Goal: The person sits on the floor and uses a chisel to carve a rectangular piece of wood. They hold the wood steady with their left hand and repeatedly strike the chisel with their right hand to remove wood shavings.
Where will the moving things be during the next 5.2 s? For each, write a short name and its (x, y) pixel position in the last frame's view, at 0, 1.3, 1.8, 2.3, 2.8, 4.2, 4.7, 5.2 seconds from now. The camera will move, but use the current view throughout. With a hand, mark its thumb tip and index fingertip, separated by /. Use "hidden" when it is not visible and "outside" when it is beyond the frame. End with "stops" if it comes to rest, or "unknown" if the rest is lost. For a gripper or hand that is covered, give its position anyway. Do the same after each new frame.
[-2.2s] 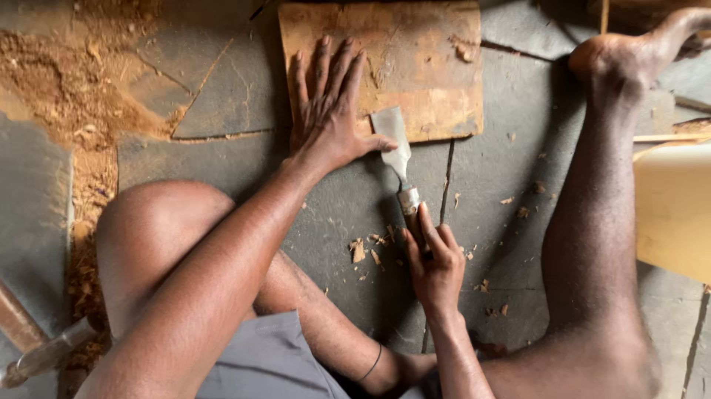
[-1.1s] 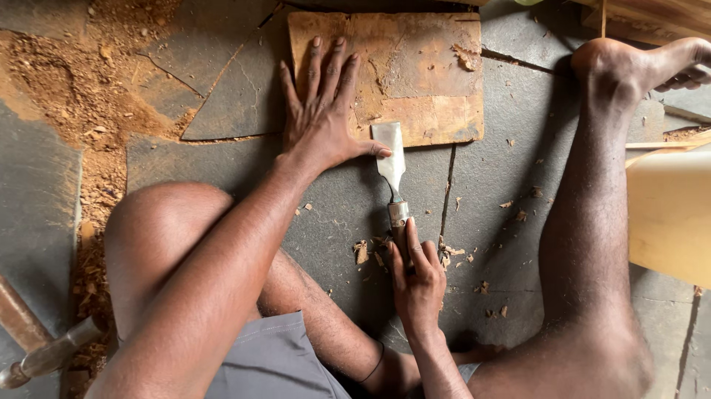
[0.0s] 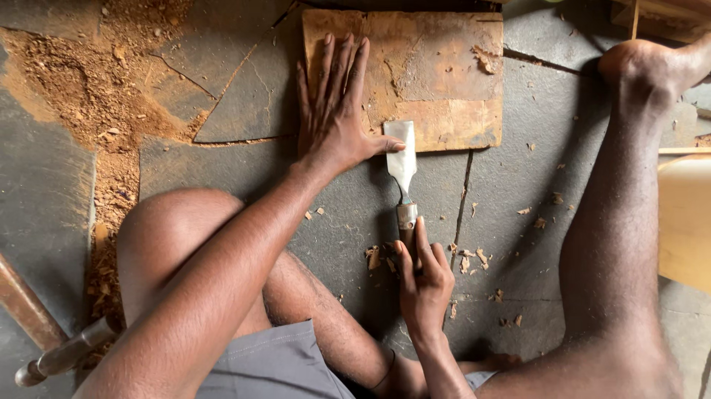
wide chisel with wooden handle: (404, 197) (400, 194) (400, 212) (397, 209) (398, 212) (397, 202) (407, 201) (414, 180)
rectangular wooden board: (403, 81) (402, 86) (402, 81) (402, 76) (404, 80) (412, 91) (420, 72) (412, 58)
left hand: (404, 150)/(357, 42) (405, 138)/(349, 42) (389, 165)/(360, 49) (391, 133)/(354, 32) (356, 45)/outside (353, 43)/(340, 2) (354, 31)/outside (346, 37)/outside
right hand: (400, 248)/(422, 218) (398, 251)/(419, 222) (395, 271)/(418, 236) (394, 266)/(417, 231) (392, 268)/(416, 235) (391, 242)/(414, 211) (400, 235)/(424, 201) (412, 232)/(431, 197)

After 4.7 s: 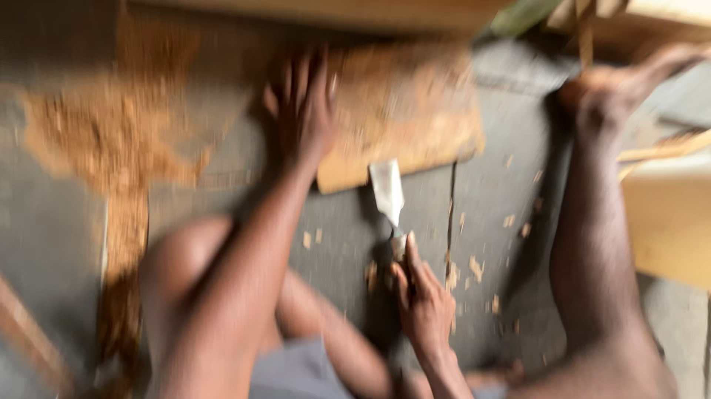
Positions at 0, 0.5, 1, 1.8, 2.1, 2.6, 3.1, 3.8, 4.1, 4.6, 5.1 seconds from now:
wide chisel with wooden handle: (396, 227) (399, 207) (413, 222) (393, 217) (381, 236) (380, 218) (380, 206) (386, 194) (385, 186) (389, 192) (404, 180)
rectangular wooden board: (393, 114) (385, 103) (387, 114) (390, 123) (389, 121) (390, 108) (394, 110) (385, 102) (385, 95) (395, 85) (417, 89)
left hand: (333, 87)/(319, 53) (327, 92)/(312, 57) (326, 88)/(311, 53) (329, 89)/(313, 55) (323, 89)/(308, 55) (321, 83)/(309, 53) (316, 65)/(307, 32) (312, 48)/(291, 1) (334, 120)/(283, 68) (357, 157)/(306, 72) (373, 146)/(329, 63)
right hand: (393, 259)/(411, 225) (404, 255)/(417, 221) (415, 266)/(434, 221) (404, 272)/(419, 241) (380, 282)/(399, 249) (379, 274)/(400, 246) (376, 260)/(397, 230) (380, 240)/(402, 213) (379, 233)/(402, 205) (381, 239)/(406, 213) (392, 221)/(418, 196)

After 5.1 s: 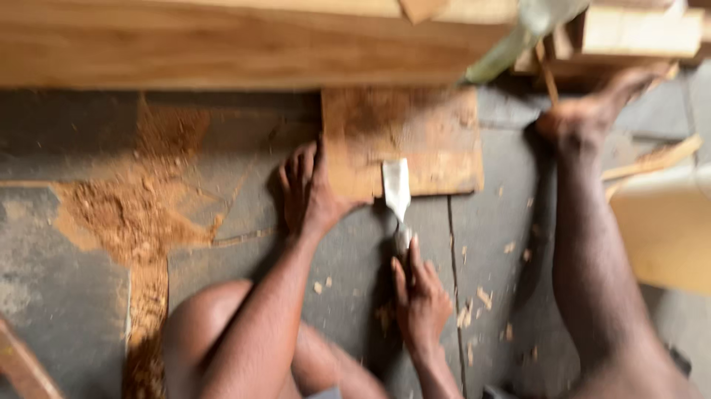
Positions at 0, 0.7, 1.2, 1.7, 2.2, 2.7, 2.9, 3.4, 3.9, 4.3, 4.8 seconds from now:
wide chisel with wooden handle: (401, 224) (389, 212) (387, 239) (382, 249) (374, 217) (402, 234) (407, 236) (404, 212) (399, 240) (390, 243) (389, 216)
rectangular wooden board: (402, 141) (395, 128) (402, 162) (403, 157) (399, 138) (405, 141) (407, 142) (413, 145) (408, 151) (409, 152) (415, 144)
left hand: (368, 196)/(320, 128) (362, 192)/(320, 128) (368, 199)/(330, 142) stops
right hand: (394, 265)/(416, 237) (388, 260)/(409, 233) (380, 269)/(404, 241) (371, 278)/(395, 249) (368, 256)/(392, 228) (393, 254)/(415, 224) (400, 267)/(420, 238) (393, 236)/(413, 209) (389, 299)/(417, 267) (382, 305)/(406, 272) (375, 279)/(399, 246)

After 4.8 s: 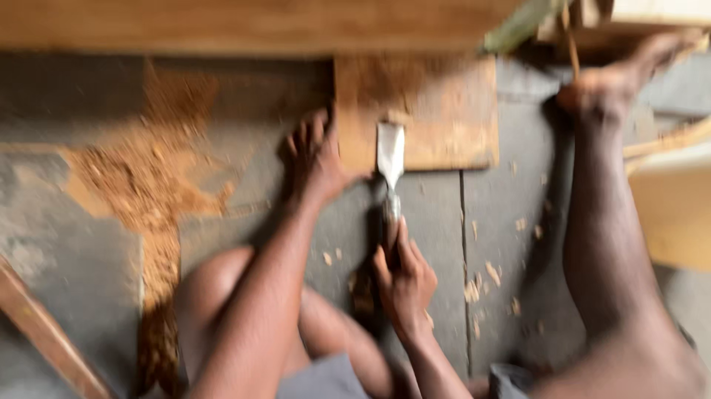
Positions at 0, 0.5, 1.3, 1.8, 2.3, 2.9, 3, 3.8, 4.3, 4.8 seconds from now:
wide chisel with wooden handle: (391, 191) (398, 195) (395, 204) (390, 200) (460, 212) (488, 217) (487, 217) (521, 216) (501, 216) (496, 219)
rectangular wooden board: (417, 113) (412, 117) (411, 111) (415, 114) (414, 117) (432, 118) (432, 118) (432, 118) (431, 121) (422, 127)
curled wood shaving: (397, 116) (397, 116) (397, 116) (397, 116) (404, 124) (357, 119) (350, 118) (322, 115) stops
left hand: (367, 180)/(333, 107) (366, 174)/(331, 99) (364, 183)/(326, 110) (367, 187)/(331, 116) (395, 156)/(385, 104) (349, 91)/(349, 87) (339, 97)/(327, 72) (404, 154)/(407, 135) (411, 130)/(399, 131) (372, 113)/(375, 99)
right hand: (377, 253)/(401, 221) (386, 251)/(410, 220) (387, 261)/(410, 227) (380, 261)/(403, 230) (446, 259)/(458, 235) (472, 264)/(486, 239) (472, 264)/(488, 239) (499, 258)/(507, 240) (482, 264)/(499, 238) (477, 266)/(495, 240)

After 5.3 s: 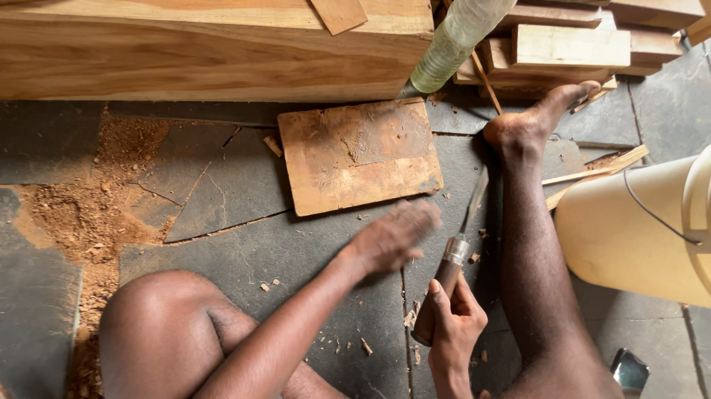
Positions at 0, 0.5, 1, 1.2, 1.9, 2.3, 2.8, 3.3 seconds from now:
wide chisel with wooden handle: (459, 243) (398, 240) (366, 223) (367, 222) (362, 220) (366, 217) (351, 219) (361, 225)
left hand: (418, 238)/(430, 206) (335, 220)/(308, 150) (328, 211)/(305, 147) stops
right hand: (432, 285)/(450, 264) (391, 292)/(412, 257) (367, 267)/(377, 235) (369, 268)/(380, 235) (361, 263)/(375, 229) (366, 263)/(379, 228) (345, 262)/(362, 228) (359, 269)/(375, 233)

